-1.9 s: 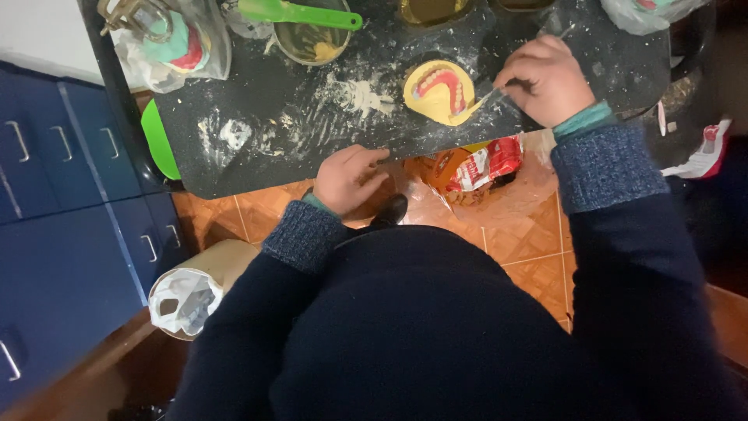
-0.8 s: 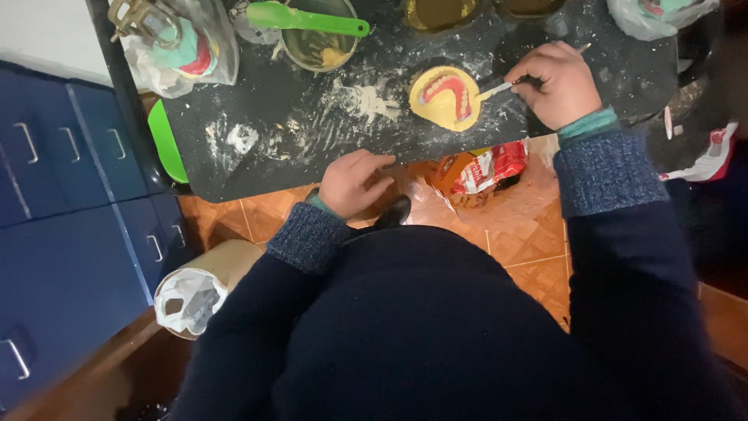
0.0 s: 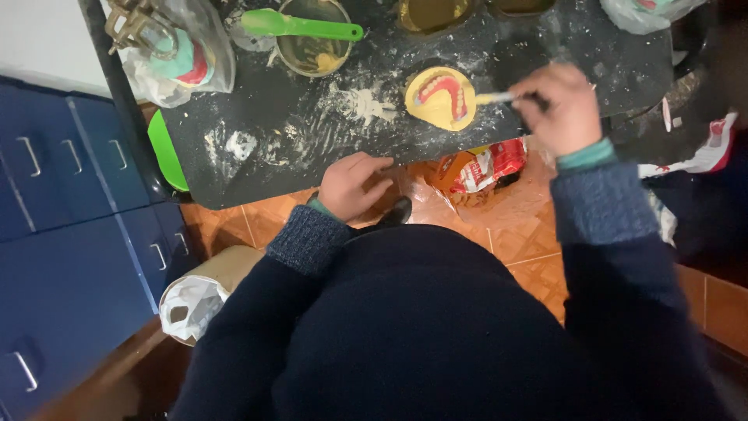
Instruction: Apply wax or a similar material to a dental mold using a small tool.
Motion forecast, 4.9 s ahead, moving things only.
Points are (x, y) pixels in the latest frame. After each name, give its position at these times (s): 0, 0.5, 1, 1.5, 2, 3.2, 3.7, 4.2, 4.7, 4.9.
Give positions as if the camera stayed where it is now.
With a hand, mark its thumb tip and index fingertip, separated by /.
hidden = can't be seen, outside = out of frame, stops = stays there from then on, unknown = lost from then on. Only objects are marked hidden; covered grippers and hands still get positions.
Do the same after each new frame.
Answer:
small metal dental spatula: (524, 95) (505, 129) (500, 126) (490, 135) (504, 132) (506, 117) (507, 101) (492, 110) (483, 85) (483, 92)
left hand: (386, 181)/(389, 160) (380, 184)/(384, 162) (383, 187)/(384, 166) (381, 186)/(383, 165) (380, 187)/(382, 166) (371, 185)/(375, 168) (373, 183)/(377, 163) (397, 139)/(390, 57) (393, 132)/(394, 55) (394, 131)/(394, 52)
right hand: (515, 102)/(516, 98) (492, 135)/(485, 125) (491, 135)/(482, 124) (487, 136)/(485, 128) (500, 132)/(496, 125) (500, 115)/(495, 111) (502, 99)/(497, 93) (491, 119)/(482, 109) (479, 90)/(472, 80) (483, 98)/(476, 89)

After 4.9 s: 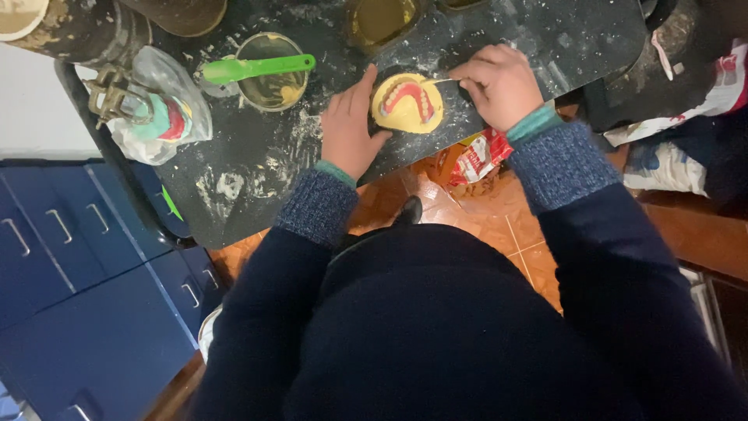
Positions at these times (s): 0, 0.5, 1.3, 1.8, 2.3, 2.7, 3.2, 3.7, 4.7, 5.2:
small metal dental spatula: (465, 78) (479, 108) (483, 146) (488, 140) (482, 149) (452, 149) (350, 81) (497, 102) (485, 142) (475, 148)
left hand: (388, 137)/(369, 65) (389, 138)/(371, 67) (432, 154)/(404, 82) (408, 190)/(397, 128) (409, 212)/(412, 191) (376, 189)/(378, 166) (334, 94)/outside (343, 111)/(296, 27) (381, 199)/(383, 155) (380, 199)/(384, 161)
right hand: (466, 83)/(457, 77) (480, 114)/(469, 104) (488, 152)/(483, 139) (491, 146)/(487, 135) (483, 156)/(479, 143) (452, 152)/(449, 141) (353, 99)/(346, 86) (484, 115)/(491, 103) (481, 148)/(483, 135) (473, 150)/(474, 138)

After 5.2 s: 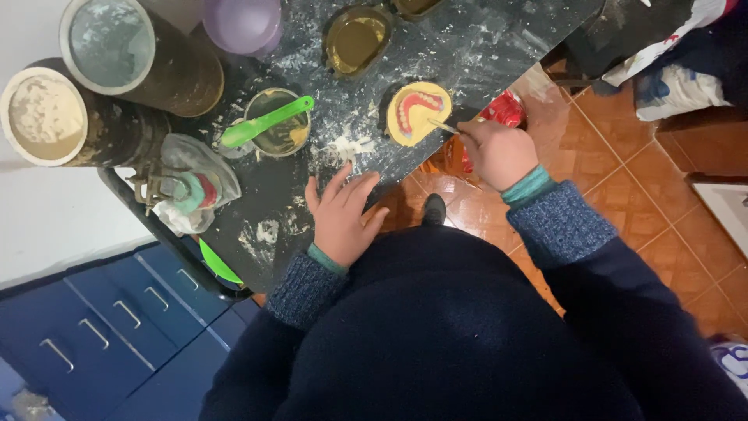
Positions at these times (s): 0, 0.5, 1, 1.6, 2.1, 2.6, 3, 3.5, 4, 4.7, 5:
small metal dental spatula: (465, 134) (467, 131) (479, 134) (459, 151) (463, 133) (449, 153) (414, 121) (326, 108) (333, 124) (468, 129) (469, 127)
left hand: (383, 211)/(375, 175) (382, 211)/(376, 180) (380, 212)/(376, 183) (379, 212)/(377, 187) (378, 213)/(375, 190) (378, 213)/(375, 190) (344, 185)/(332, 159) (319, 134)/(266, 67) (327, 146)/(254, 76) (389, 215)/(385, 180) (388, 214)/(384, 182)
right hand: (463, 137)/(462, 125) (465, 137)/(463, 125) (477, 137)/(475, 126) (462, 153)/(463, 144) (464, 143)/(462, 132) (452, 163)/(449, 152) (413, 131)/(409, 117) (339, 106)/(342, 100) (334, 125)/(332, 119) (468, 136)/(465, 125) (463, 132)/(459, 122)

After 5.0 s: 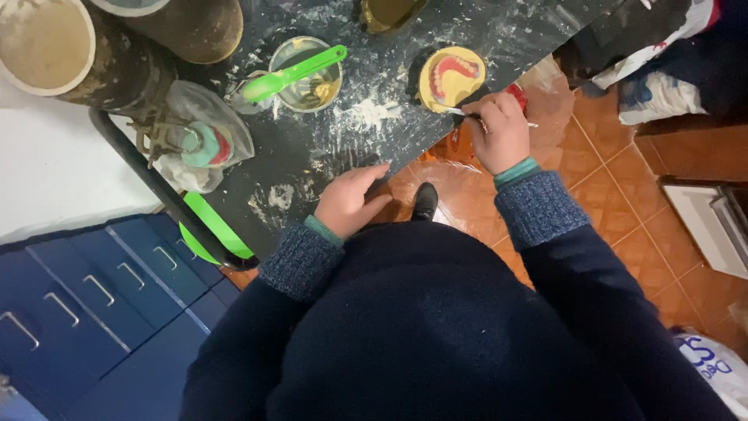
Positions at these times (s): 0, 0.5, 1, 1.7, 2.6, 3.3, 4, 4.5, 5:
small metal dental spatula: (477, 115) (477, 101) (486, 100) (480, 77) (476, 72) (486, 99) (472, 112) (479, 115) (472, 114)
right hand: (469, 120)/(468, 108) (476, 107)/(473, 99) (477, 105)/(468, 99) (471, 93)/(458, 90) (466, 94)/(460, 91) (484, 108)/(477, 99) (473, 114)/(471, 104) stops

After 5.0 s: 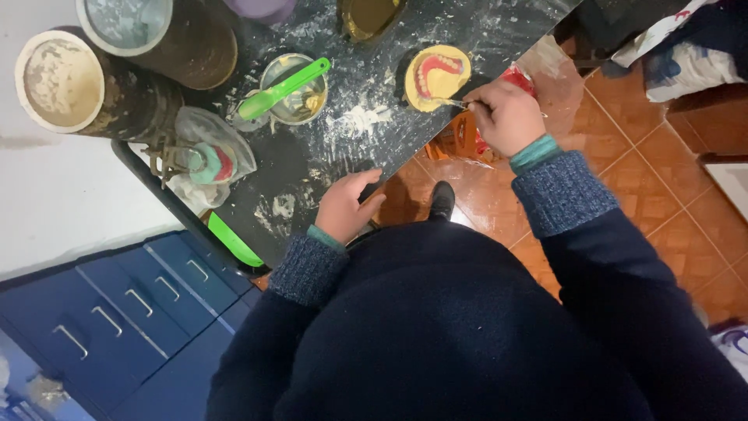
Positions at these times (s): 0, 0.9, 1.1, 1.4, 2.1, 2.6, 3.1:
small metal dental spatula: (470, 105) (451, 127) (458, 127) (470, 119) (474, 109) (476, 103) (481, 104)
right hand: (476, 105)/(471, 98) (449, 130)/(448, 120) (458, 128)/(456, 119) (468, 121)/(466, 113) (475, 109)/(471, 102) (475, 103)/(471, 97) (482, 103)/(479, 96)

